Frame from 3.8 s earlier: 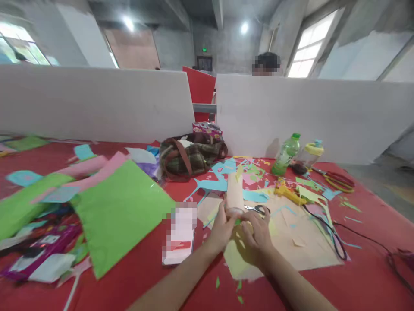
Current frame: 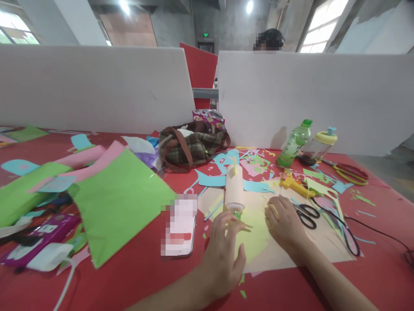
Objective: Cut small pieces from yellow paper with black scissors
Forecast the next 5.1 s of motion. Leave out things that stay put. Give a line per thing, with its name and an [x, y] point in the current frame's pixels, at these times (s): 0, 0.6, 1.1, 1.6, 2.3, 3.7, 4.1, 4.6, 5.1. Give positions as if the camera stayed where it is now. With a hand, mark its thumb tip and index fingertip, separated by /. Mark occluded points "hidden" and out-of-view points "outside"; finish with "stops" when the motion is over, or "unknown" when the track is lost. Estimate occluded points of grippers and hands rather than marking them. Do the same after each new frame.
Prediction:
right hand: [270, 213]/[268, 217] [274, 210]/[271, 210] [278, 207]/[274, 203] [260, 229]/[253, 210] [261, 220]/[255, 213] [274, 211]/[271, 207] [272, 213]/[268, 204] [270, 213]/[267, 208] [274, 210]/[270, 203]

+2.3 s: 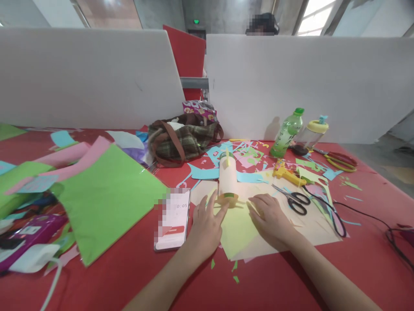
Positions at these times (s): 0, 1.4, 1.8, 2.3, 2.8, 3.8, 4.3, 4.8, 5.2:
notched yellow paper piece: hidden [270, 202] [266, 198] [267, 200] [270, 199] [239, 215] [236, 215] [240, 217] [240, 226]
left hand: [214, 223]/[228, 207] [223, 221]/[226, 228] [222, 221]/[225, 228] [222, 222]/[225, 228] [223, 221]/[227, 227] [231, 219]/[233, 223] [233, 222]/[234, 224] [234, 223]/[231, 212] [230, 230]/[232, 236]
right hand: [254, 210]/[248, 204] [267, 200]/[264, 197] [265, 203]/[261, 194] [264, 203]/[260, 198] [267, 200]/[263, 193] [246, 212]/[242, 212] [243, 216]/[240, 215] [241, 224]/[240, 213] [244, 233]/[237, 214]

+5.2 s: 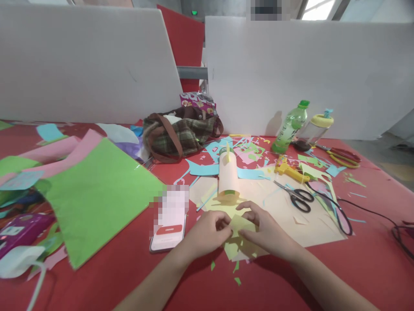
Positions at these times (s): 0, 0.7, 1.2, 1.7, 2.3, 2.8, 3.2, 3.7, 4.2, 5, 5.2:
black scissors: [297, 196] [297, 196] [297, 196] [297, 196] [292, 194] [294, 193] [244, 214] [245, 216] [250, 214] stops
notched yellow paper piece: [241, 225] [243, 214] [246, 214] [243, 224] [234, 209] [238, 180] [236, 167] [239, 173] [249, 184] stops
left hand: [231, 230]/[233, 236] [229, 213]/[235, 215] [225, 209]/[235, 213] [237, 230]/[229, 239] [231, 214]/[231, 221] [232, 186]/[232, 191] [233, 176]/[232, 182] [236, 181]/[234, 189] [244, 190]/[242, 196] [245, 191]/[244, 201] [245, 191]/[245, 195]
right hand: [246, 233]/[238, 213] [247, 219]/[247, 203] [247, 223]/[246, 205] [244, 228]/[240, 213] [301, 202]/[298, 200] [288, 199]/[297, 199] [244, 224]/[243, 218] [242, 229]/[244, 224] [253, 225]/[250, 222] stops

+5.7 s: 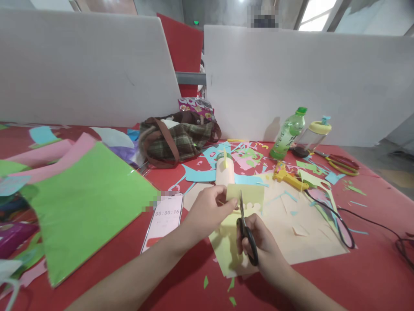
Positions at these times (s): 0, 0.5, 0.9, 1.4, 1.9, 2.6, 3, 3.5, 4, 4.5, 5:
black scissors: [244, 227] [241, 230] [240, 230] [239, 230] [240, 231] [238, 233] [237, 234] [258, 221] [257, 220] [250, 223] [251, 222]
notched yellow paper piece: [246, 195] [243, 201] [239, 202] [235, 203] [237, 205] [231, 210] [233, 219] hidden hidden hidden hidden
small yellow paper snippet: hidden hidden hidden hidden hidden hidden [220, 202] [240, 223] [239, 228] [236, 230] [235, 231]
left hand: [236, 201]/[235, 205] [229, 203]/[228, 207] [226, 201]/[229, 204] [223, 196]/[226, 188] [226, 200]/[228, 189] [223, 203]/[226, 189] [218, 204]/[224, 190] [238, 218]/[240, 209] [234, 222]/[236, 220] [233, 228]/[233, 242] [233, 223]/[236, 238]
right hand: [245, 237]/[248, 237] [237, 243]/[248, 244] [233, 244]/[248, 244] [235, 244]/[250, 242] [243, 247]/[249, 240] [236, 248]/[251, 242] [234, 246]/[251, 243] [244, 227]/[259, 225] [242, 226]/[259, 225] [238, 233]/[254, 226] [239, 230]/[254, 225]

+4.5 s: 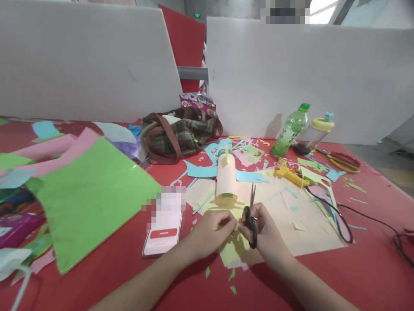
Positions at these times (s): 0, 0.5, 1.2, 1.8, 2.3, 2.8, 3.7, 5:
black scissors: [250, 217] [252, 215] [249, 219] [245, 220] [243, 221] stops
small yellow paper snippet: [237, 224] [236, 224] [239, 226] [233, 206] [236, 198] [233, 196] [234, 200] [235, 200]
left hand: [234, 221]/[234, 235] [234, 217]/[237, 231] [237, 230]/[237, 239] [233, 206]/[231, 216] [236, 196]/[235, 206] [235, 203]/[233, 213] stops
right hand: [239, 226]/[254, 219] [240, 223]/[255, 218] [239, 232]/[252, 220] [248, 226]/[251, 230] [249, 234]/[246, 234] stops

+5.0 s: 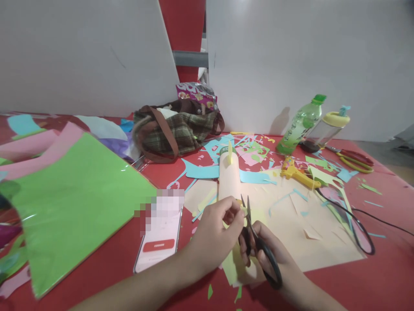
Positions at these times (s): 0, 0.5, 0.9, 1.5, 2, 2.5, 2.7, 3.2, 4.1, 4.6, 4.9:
black scissors: [251, 233] [249, 234] [247, 236] [262, 228] [260, 232] [268, 223] [271, 222] [272, 223] [256, 242] [254, 239] [254, 239]
small yellow paper snippet: [243, 210] [240, 208] [239, 210] [245, 234] [247, 244] [253, 236] [253, 234] [254, 232] [247, 214] stops
left hand: [243, 212]/[241, 225] [238, 212]/[238, 224] [238, 213]/[236, 224] [240, 231]/[237, 242] [242, 245]/[239, 260] [239, 229]/[240, 239] [245, 241]/[248, 245] [253, 232]/[248, 249] [247, 214]/[242, 232] [246, 217]/[245, 235] [246, 217]/[244, 235]
right hand: [263, 253]/[256, 250] [260, 256]/[256, 251] [258, 256]/[255, 253] [258, 246]/[265, 234] [246, 246]/[263, 234] [254, 235]/[272, 227] [256, 231]/[274, 225] [258, 234]/[274, 226] [280, 277]/[254, 249] [268, 265]/[250, 244] [254, 247]/[249, 242]

